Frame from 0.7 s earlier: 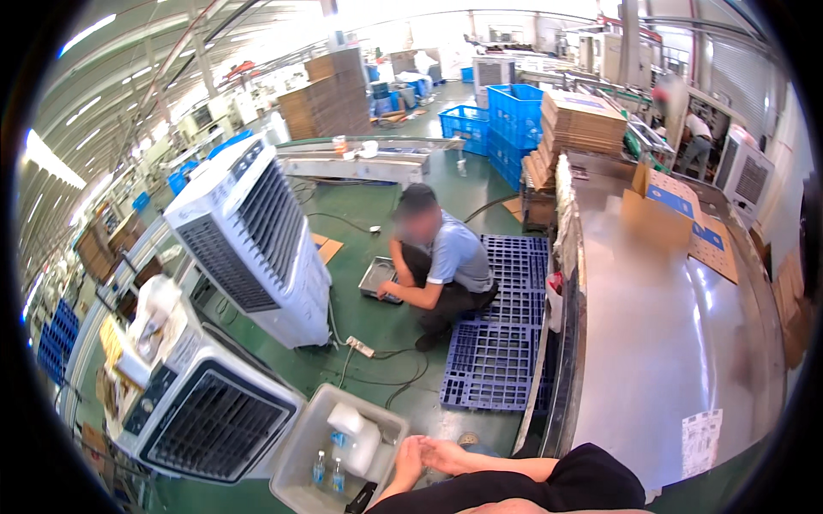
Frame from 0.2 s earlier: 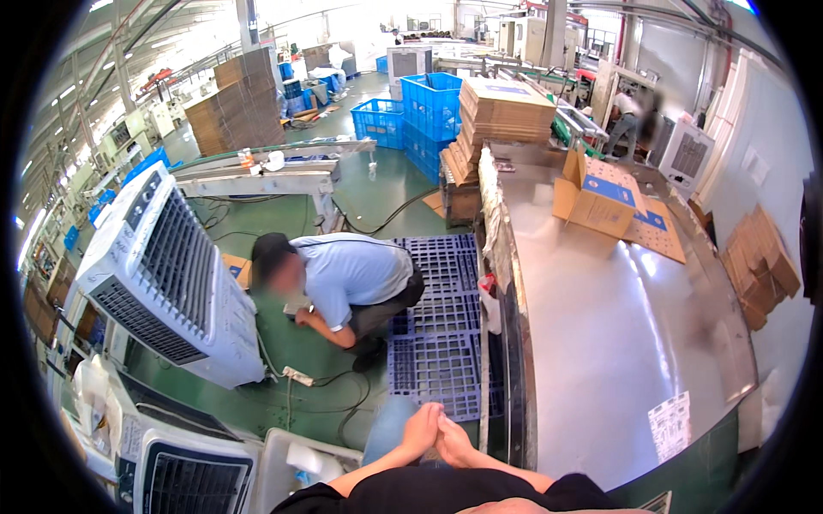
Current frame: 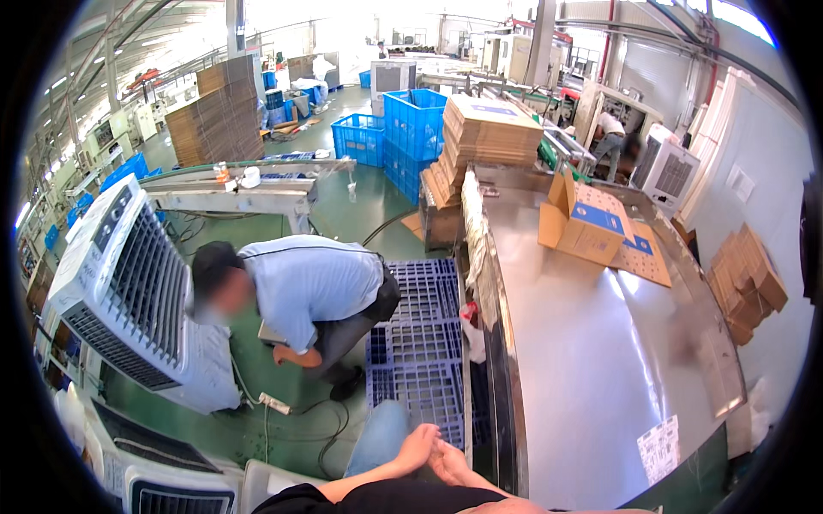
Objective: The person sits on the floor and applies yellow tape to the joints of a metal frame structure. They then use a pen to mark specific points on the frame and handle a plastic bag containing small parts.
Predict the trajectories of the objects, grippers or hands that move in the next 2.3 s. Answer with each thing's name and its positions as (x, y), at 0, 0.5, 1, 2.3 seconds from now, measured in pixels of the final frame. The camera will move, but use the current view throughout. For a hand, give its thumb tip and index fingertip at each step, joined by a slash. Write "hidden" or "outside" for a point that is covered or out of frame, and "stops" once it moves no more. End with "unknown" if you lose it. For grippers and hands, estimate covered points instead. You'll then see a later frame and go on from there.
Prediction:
left hand: (435, 430)/(438, 429) (445, 327)/(450, 295) (415, 232)/(409, 216) (408, 136)/(409, 135)
right hand: (441, 439)/(428, 434) (442, 293)/(403, 290) (430, 215)/(402, 220) (411, 140)/(409, 143)

